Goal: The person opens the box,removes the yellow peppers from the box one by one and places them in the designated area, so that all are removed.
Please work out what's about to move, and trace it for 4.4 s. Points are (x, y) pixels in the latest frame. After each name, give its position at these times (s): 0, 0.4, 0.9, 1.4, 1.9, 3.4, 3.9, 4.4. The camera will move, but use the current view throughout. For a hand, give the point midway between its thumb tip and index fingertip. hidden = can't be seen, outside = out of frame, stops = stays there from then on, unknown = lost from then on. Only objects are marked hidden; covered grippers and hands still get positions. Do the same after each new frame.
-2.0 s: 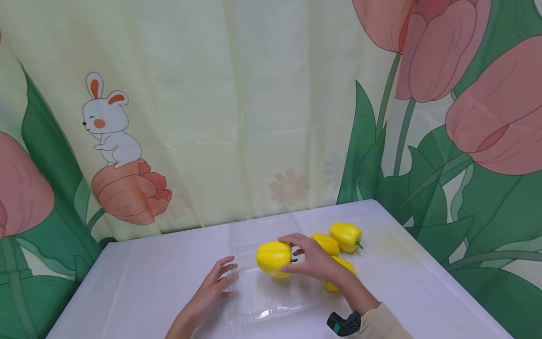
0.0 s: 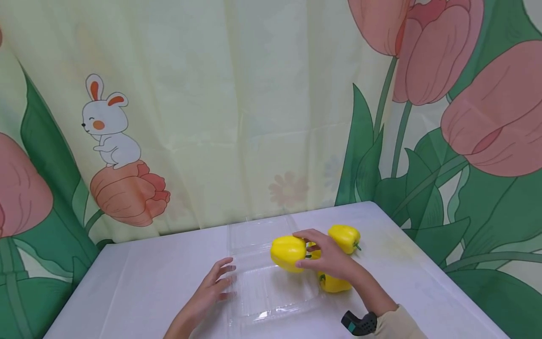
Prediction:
yellow bell pepper: (289, 253) (290, 252) (292, 250) (296, 250) (300, 248) (310, 245) (314, 244) (317, 245)
right hand: (297, 249) (299, 248) (301, 246) (305, 245) (308, 244) (319, 243) (323, 241) (327, 241)

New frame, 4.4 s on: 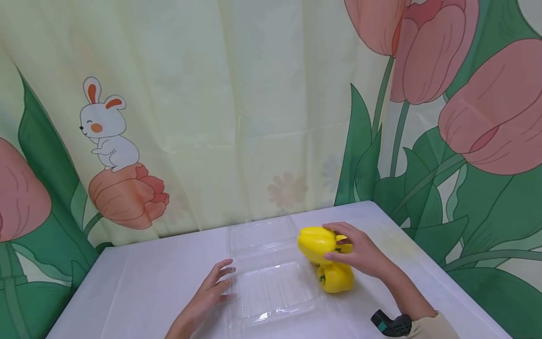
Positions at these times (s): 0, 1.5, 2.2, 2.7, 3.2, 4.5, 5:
yellow bell pepper: (317, 245) (330, 244) (336, 243) (340, 243) (343, 244) (346, 247) (352, 250)
right hand: (326, 242) (340, 240) (345, 240) (348, 241) (352, 242) (355, 243) (362, 244)

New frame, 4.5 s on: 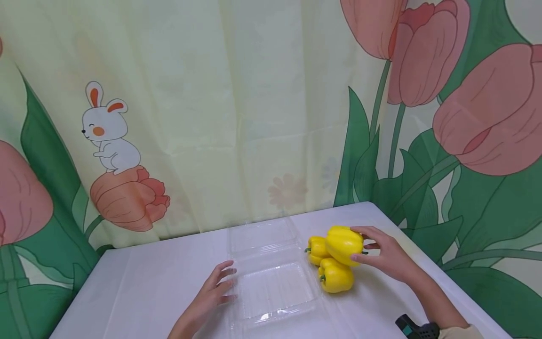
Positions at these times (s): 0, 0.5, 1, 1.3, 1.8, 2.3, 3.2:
yellow bell pepper: (345, 247) (351, 249) (354, 250) (356, 252) (358, 254) (363, 257) (366, 267)
right hand: (354, 242) (360, 244) (364, 246) (365, 248) (368, 250) (372, 252) (371, 262)

